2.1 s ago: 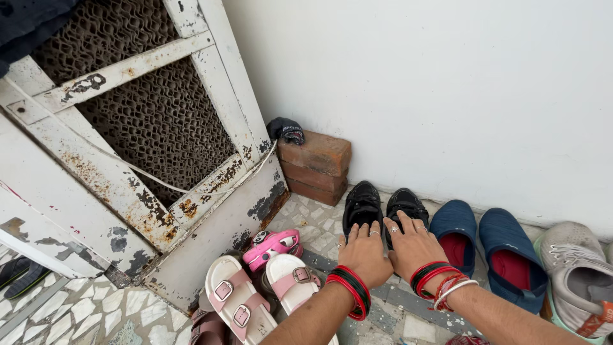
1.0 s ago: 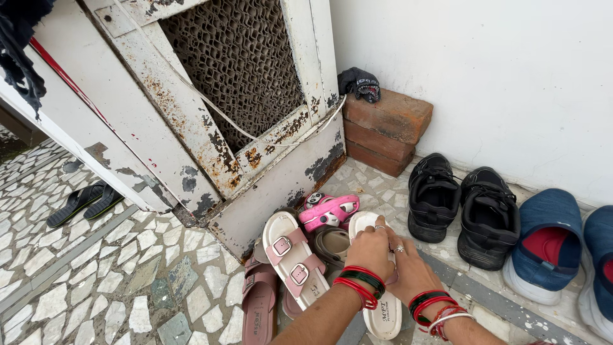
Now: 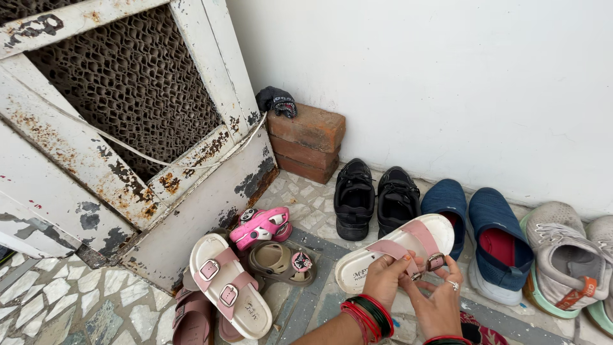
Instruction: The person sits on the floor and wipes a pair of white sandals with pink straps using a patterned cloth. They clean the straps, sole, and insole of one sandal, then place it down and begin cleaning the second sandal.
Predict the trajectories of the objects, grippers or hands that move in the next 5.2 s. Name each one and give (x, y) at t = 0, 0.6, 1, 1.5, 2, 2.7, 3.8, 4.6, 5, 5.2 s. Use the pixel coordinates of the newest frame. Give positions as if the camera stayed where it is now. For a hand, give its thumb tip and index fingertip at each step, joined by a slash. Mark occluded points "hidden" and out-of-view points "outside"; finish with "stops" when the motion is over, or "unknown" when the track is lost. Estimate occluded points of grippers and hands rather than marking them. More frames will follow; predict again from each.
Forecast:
white sandal with pink buckled straps: (395, 254) (392, 249) (437, 250) outside outside outside outside outside outside outside
pink, grey and black patterned cloth: (482, 332) (492, 342) (569, 271) outside outside outside hidden hidden hidden hidden
left hand: (406, 255)/(415, 256) (416, 250)/(414, 243) (487, 243)/(471, 239) outside outside outside outside outside outside outside
right hand: (401, 277)/(445, 259) (477, 326)/(487, 311) (567, 251)/(572, 224) outside outside outside outside outside outside outside

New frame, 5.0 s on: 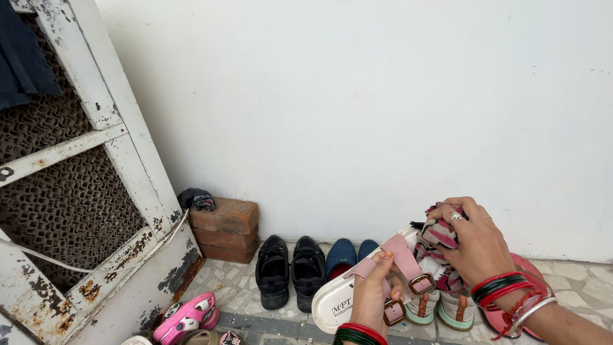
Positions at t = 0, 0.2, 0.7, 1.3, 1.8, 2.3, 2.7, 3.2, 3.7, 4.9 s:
white sandal with pink buckled straps: (372, 282) (363, 278) (378, 278) (368, 276) (360, 268) (375, 274) (389, 262) (387, 259) (375, 257) (394, 268)
pink, grey and black patterned cloth: (440, 245) (443, 258) (452, 246) (429, 271) (442, 263) (434, 253) (451, 242) (443, 244) (419, 275) (457, 244)
left hand: (388, 252)/(392, 260) (365, 246)/(375, 256) (385, 249)/(402, 257) (368, 243)/(389, 252) (355, 240)/(381, 241) (391, 248)/(412, 242) (379, 242)/(421, 229) (363, 239)/(411, 223) (346, 248)/(396, 226) (382, 250)/(422, 238)
right hand: (430, 241)/(434, 221) (449, 268)/(431, 237) (460, 252)/(443, 218) (443, 288)/(409, 248) (445, 275)/(426, 228) (440, 253)/(421, 221) (458, 236)/(440, 203) (447, 244)/(433, 209) (418, 287)/(395, 240) (460, 228)/(446, 207)

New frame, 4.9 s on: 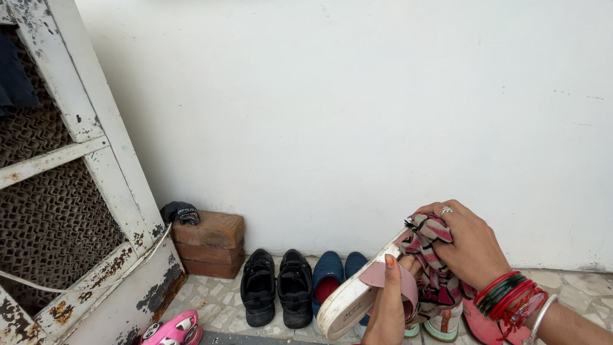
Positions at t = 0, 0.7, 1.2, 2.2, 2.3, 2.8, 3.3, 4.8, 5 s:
white sandal with pink buckled straps: (374, 281) (366, 276) (367, 276) (357, 263) (353, 264) (349, 265) (357, 262) (358, 277) (361, 272)
pink, grey and black patterned cloth: (432, 255) (398, 305) (390, 322) (400, 308) (402, 307) (408, 293) (408, 277) (413, 264) (424, 250)
left hand: (361, 264)/(399, 250) (323, 263)/(374, 245) (313, 257)/(371, 236) (284, 264)/(339, 221) (280, 265)/(336, 217) (276, 267)/(331, 221) (277, 265)/(338, 219) (372, 252)/(383, 243) (377, 252)/(388, 243)
right hand: (433, 239)/(420, 219) (399, 313)/(370, 274) (397, 320)/(360, 287) (399, 312)/(381, 268) (404, 314)/(385, 269) (410, 307)/(392, 259) (408, 273)/(393, 233) (422, 267)/(387, 227) (419, 248)/(407, 207)

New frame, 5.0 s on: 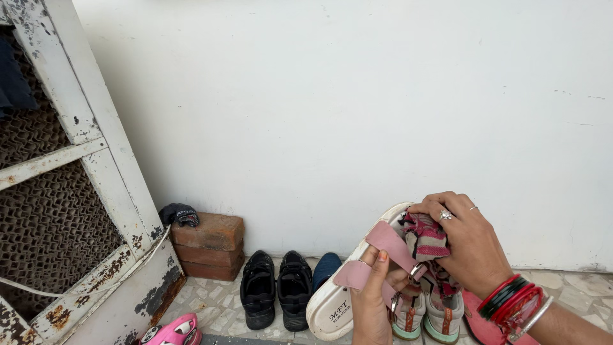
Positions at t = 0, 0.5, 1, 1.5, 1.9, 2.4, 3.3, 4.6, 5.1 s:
white sandal with pink buckled straps: (364, 271) (353, 270) (351, 272) (348, 271) (349, 274) (346, 278) (339, 282) (343, 291) (348, 286)
pink, grey and black patterned cloth: (428, 249) (446, 253) (421, 277) (405, 266) (406, 280) (405, 295) (426, 268) (402, 293) (424, 289)
left hand: (381, 251)/(392, 242) (357, 250)/(366, 241) (351, 254)/(368, 253) (337, 252)/(348, 247) (336, 255)/(350, 251) (338, 257)/(351, 256) (321, 254)/(341, 254) (378, 273)/(371, 270) (360, 266)/(369, 273)
right hand: (423, 247)/(411, 205) (439, 254)/(428, 211) (431, 290)/(394, 259) (419, 283)/(380, 234) (425, 293)/(389, 259) (419, 296)/(402, 290) (441, 258)/(402, 218) (424, 286)/(368, 248) (433, 265)/(410, 233)

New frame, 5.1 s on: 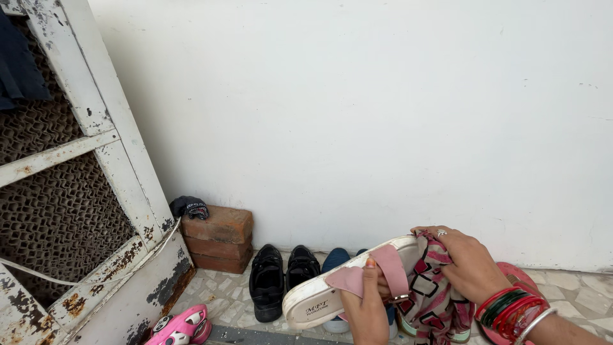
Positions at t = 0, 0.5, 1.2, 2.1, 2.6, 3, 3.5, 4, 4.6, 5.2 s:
white sandal with pink buckled straps: (356, 281) (368, 275) (371, 270) (367, 280) (424, 296) (417, 300) (384, 284) (373, 286) (383, 282) (369, 289)
pink, grey and black patterned cloth: (435, 286) (395, 279) (408, 267) (403, 285) (435, 261) (438, 267) (433, 214) (405, 278) (398, 287) (412, 289)
left hand: (369, 261)/(378, 268) (335, 265)/(374, 253) (329, 263)/(382, 237) (353, 260)/(386, 242) (401, 252)/(392, 251) (409, 292)/(392, 295) (367, 274)/(364, 288) (371, 270)/(374, 282) (372, 269)/(373, 282) (359, 251)/(366, 267)
right hand: (444, 261)/(421, 228) (411, 297)/(369, 253) (414, 268)/(390, 225) (382, 296)/(390, 267) (446, 276)/(424, 250) (433, 264)/(416, 236) (429, 198)/(432, 160) (422, 277)/(390, 229) (416, 296)/(390, 258) (434, 277)/(411, 234)

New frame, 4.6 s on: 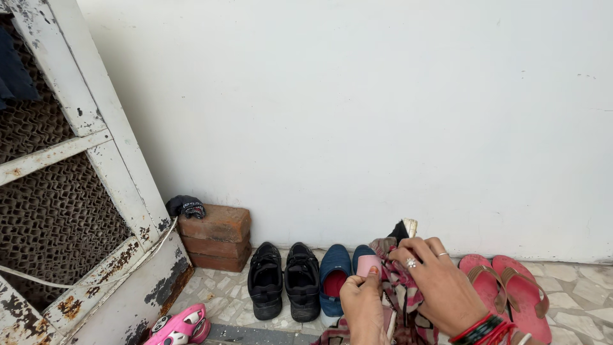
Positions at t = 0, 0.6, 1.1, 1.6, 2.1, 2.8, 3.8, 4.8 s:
white sandal with pink buckled straps: (385, 280) (371, 288) (354, 282) (357, 272) (357, 269) (363, 304) (333, 297) (337, 294)
pink, grey and black patterned cloth: (400, 286) (415, 288) (409, 291) (389, 315) (386, 318) (459, 251) (436, 329) (388, 291)
left hand: (374, 267)/(375, 280) (361, 249)/(368, 266) (362, 269)/(357, 260) (342, 271)/(344, 252) (331, 277)/(330, 246) (347, 274)/(354, 270) (320, 274)/(326, 246) (366, 284)/(364, 259)
right hand: (419, 295)/(392, 256) (437, 275)/(413, 232) (418, 245)/(413, 246) (397, 305)/(371, 282) (388, 332)/(365, 301) (465, 211)/(459, 196) (454, 324)/(425, 326) (408, 343)/(386, 312)

